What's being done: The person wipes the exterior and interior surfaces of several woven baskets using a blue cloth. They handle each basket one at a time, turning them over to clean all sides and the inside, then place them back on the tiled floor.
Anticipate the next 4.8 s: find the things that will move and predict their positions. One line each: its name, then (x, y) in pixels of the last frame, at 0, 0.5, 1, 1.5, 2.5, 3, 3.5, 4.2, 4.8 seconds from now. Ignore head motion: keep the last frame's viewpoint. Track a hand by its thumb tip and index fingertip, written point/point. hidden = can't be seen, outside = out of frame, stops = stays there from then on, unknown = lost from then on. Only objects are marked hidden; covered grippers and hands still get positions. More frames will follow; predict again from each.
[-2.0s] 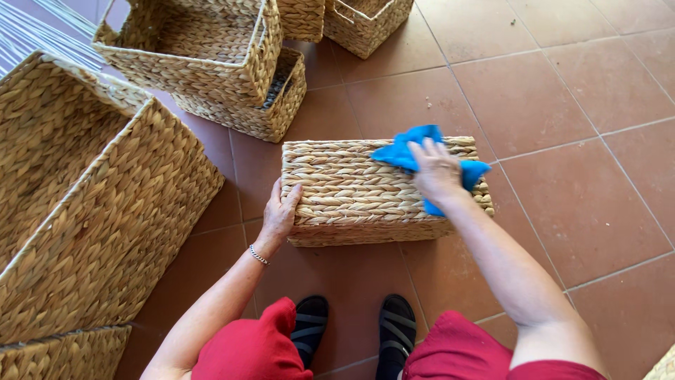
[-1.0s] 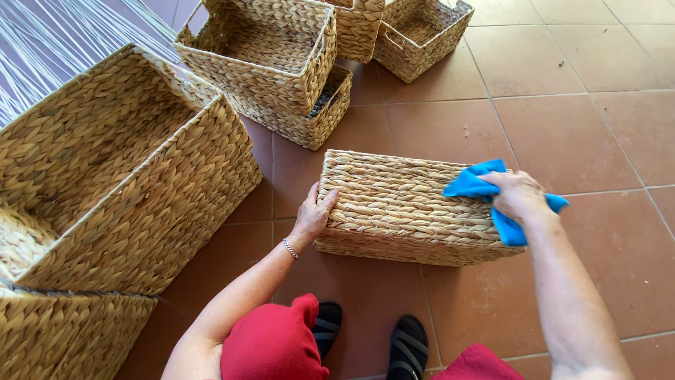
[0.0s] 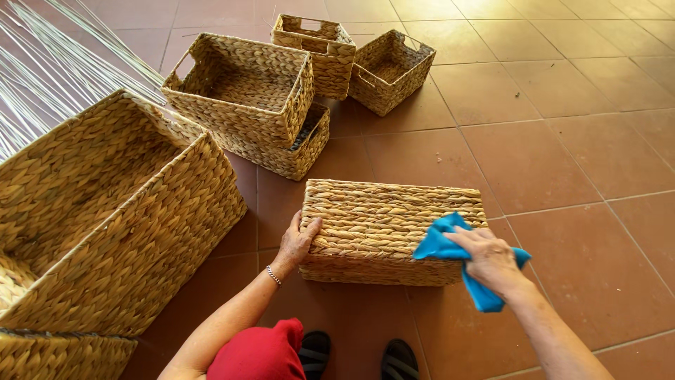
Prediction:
rectangular woven basket: (392, 230) (396, 230) (390, 228) (381, 221) (384, 231) (403, 211) (395, 221) (406, 202) (408, 215)
blue cleaning cloth: (466, 253) (353, 261) (479, 257) (396, 265) (487, 223) (511, 237) (501, 273) (493, 265) (491, 273)
left hand: (320, 219)/(303, 208) (311, 219)/(307, 213) (313, 222)/(304, 213) (300, 214)/(303, 213) (309, 245)/(290, 224) (341, 250)/(320, 213) (318, 247)/(318, 249) (334, 238)/(328, 204) (353, 238)/(339, 195)
right hand: (472, 257)/(447, 234) (360, 268)/(337, 253) (487, 261)/(468, 239) (395, 273)/(383, 261) (482, 208)/(481, 196) (505, 230)/(512, 215) (497, 264)/(501, 253) (489, 256)/(499, 245) (493, 259)/(497, 252)

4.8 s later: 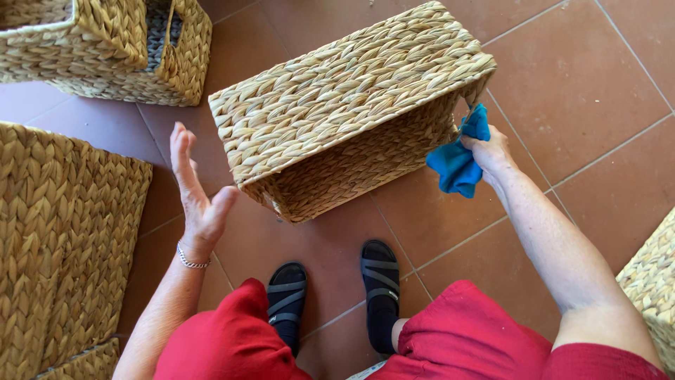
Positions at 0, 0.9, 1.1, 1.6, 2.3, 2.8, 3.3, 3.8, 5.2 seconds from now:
rectangular woven basket: (348, 114) (347, 93) (351, 102) (351, 101) (352, 104) stops
blue cleaning cloth: (460, 156) (395, 147) (376, 151) (362, 155) (313, 179) (359, 144) (368, 145) (283, 198) (279, 191)
left hand: (255, 192)/(211, 137) (297, 161)/(279, 116) (298, 161)/(279, 118) (298, 161)/(279, 117) (295, 159)/(276, 112) (291, 144)/(273, 111) (289, 140)/(271, 107) (288, 138)/(268, 107) (245, 106)/(238, 90)
right hand: (461, 140)/(465, 128) (378, 149)/(385, 122) (369, 156)/(370, 147) (373, 166)/(360, 147) (326, 183)/(313, 170) (344, 178)/(357, 155) (369, 161)/(372, 145) (289, 192)/(288, 177) (275, 186)/(273, 174)

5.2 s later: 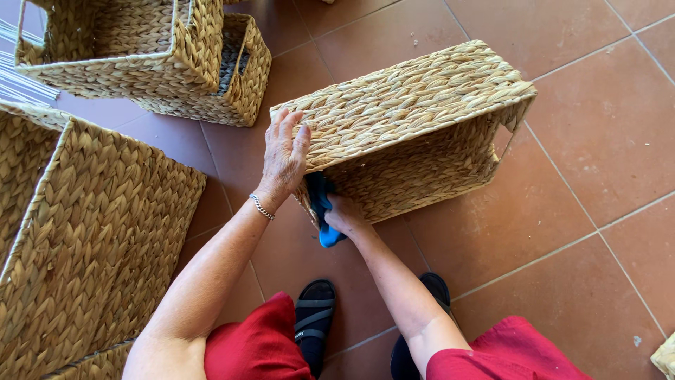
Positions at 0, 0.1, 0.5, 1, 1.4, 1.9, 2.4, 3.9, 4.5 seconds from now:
blue cleaning cloth: (324, 209) (323, 210) (321, 200) (319, 204) (318, 203) (318, 205) (317, 198) (327, 192) (379, 168)
left hand: (306, 131)/(301, 117) (308, 132)/(305, 121) (316, 168)/(316, 155) (317, 173)/(316, 160) (318, 171)/(316, 161) (317, 175)/(316, 162) (312, 186)/(316, 142) (332, 170)/(332, 140) (340, 175)/(344, 147)
right hand: (320, 204)/(319, 193) (322, 205)/(322, 193) (315, 183)/(315, 163) (313, 181)/(312, 161) (312, 183)/(312, 162) (314, 180)/(313, 167) (316, 184)/(311, 163) (333, 164)/(329, 148) (392, 139)/(387, 126)

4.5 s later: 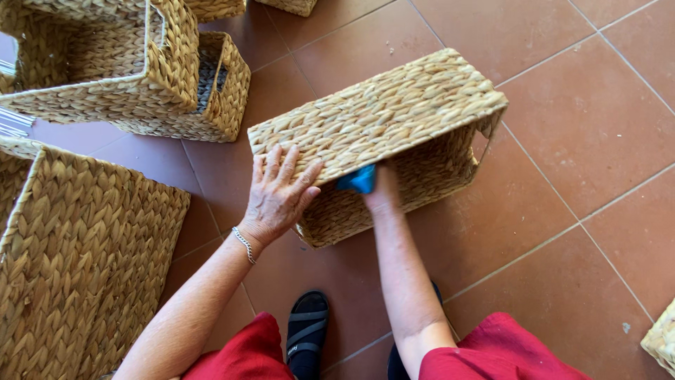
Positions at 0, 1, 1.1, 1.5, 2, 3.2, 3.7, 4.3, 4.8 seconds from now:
rectangular woven basket: (377, 146) (372, 146) (373, 147) (371, 144) (374, 147) (379, 164) (381, 165) (375, 166) (369, 175)
blue cleaning cloth: (359, 179) (322, 201) (302, 228) (438, 138) (424, 149) (319, 186) (425, 151) (306, 221) (339, 239)
left hand: (318, 189)/(320, 162) (315, 180)/(318, 156) (314, 180)/(317, 157) (314, 181)/(318, 155) (309, 177)/(317, 153) (306, 183)/(310, 159) (308, 187)/(310, 162) (315, 200)/(309, 165) (312, 200)/(310, 170)
right hand: (370, 150)/(364, 138) (323, 188)/(318, 160) (299, 205)/(298, 174) (426, 141)/(421, 120) (428, 173)/(428, 159) (322, 209)/(307, 185) (426, 161)/(427, 145) (294, 201)/(291, 181) (361, 240)/(340, 235)

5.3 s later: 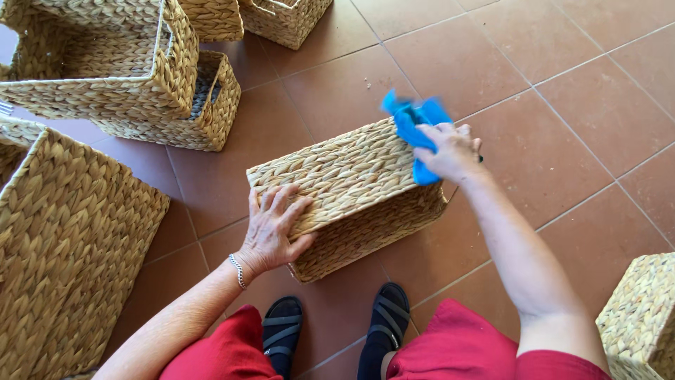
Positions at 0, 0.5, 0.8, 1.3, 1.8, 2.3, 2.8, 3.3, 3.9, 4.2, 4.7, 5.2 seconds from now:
rectangular woven basket: (353, 195) (364, 198) (369, 210) (358, 204) (326, 186) (329, 187) (332, 185) (336, 160) (347, 169) (346, 172) (355, 167) (353, 171)
blue cleaning cloth: (419, 132) (321, 183) (460, 152) (461, 154) (436, 146) (268, 188) (425, 131) (458, 116) (459, 167) (406, 159) (289, 204) (400, 153)
left hand: (312, 239)/(309, 201) (318, 263)/(310, 233) (309, 247)/(305, 224) (277, 204)/(266, 190) (248, 181)/(215, 152) (246, 190)/(228, 167) (240, 177)/(228, 165) (249, 182)/(238, 156) (293, 224)/(286, 212) (294, 230)/(285, 212) (296, 233)/(290, 217) (297, 232)/(285, 210)
right hand: (418, 154)/(418, 125) (352, 202)/(330, 191) (463, 164)/(463, 145) (457, 168)/(460, 149) (438, 162)/(449, 135) (302, 205)/(278, 198) (437, 147)/(428, 125) (449, 141)/(457, 116) (461, 177)/(470, 160) (410, 181)/(418, 154) (316, 217)/(294, 208) (402, 173)/(402, 152)

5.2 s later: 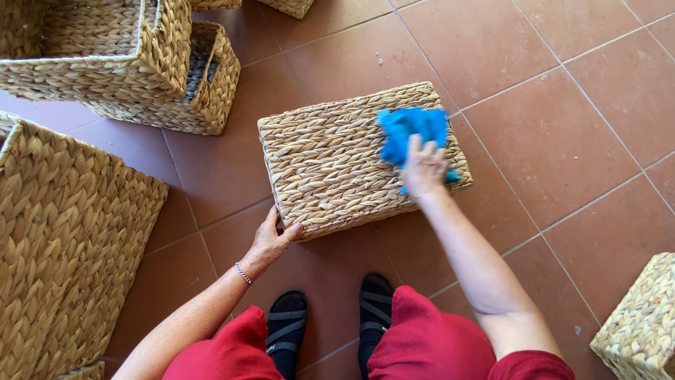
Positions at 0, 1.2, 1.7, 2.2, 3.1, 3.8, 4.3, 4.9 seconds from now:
rectangular woven basket: (362, 159) (361, 154) (361, 151) (362, 155) (360, 155) (360, 155) (356, 155) (339, 150)
blue cleaning cloth: (415, 139) (393, 98) (312, 139) (326, 177) (330, 206) (338, 178) (485, 139) (458, 148)
left hand: (300, 225)/(288, 201) (298, 223)/(284, 198) (299, 224)/(285, 201) (300, 225)/(286, 204) (295, 224)/(284, 203) (296, 223)/(285, 201) (295, 220)/(279, 194) (241, 221)/(244, 210)
right hand: (415, 162)/(417, 138) (381, 127)/(387, 98) (334, 154)/(318, 147) (350, 200)/(333, 182) (353, 236)/(337, 212) (359, 203)/(344, 190) (477, 155)/(487, 138) (470, 166)/(458, 151)

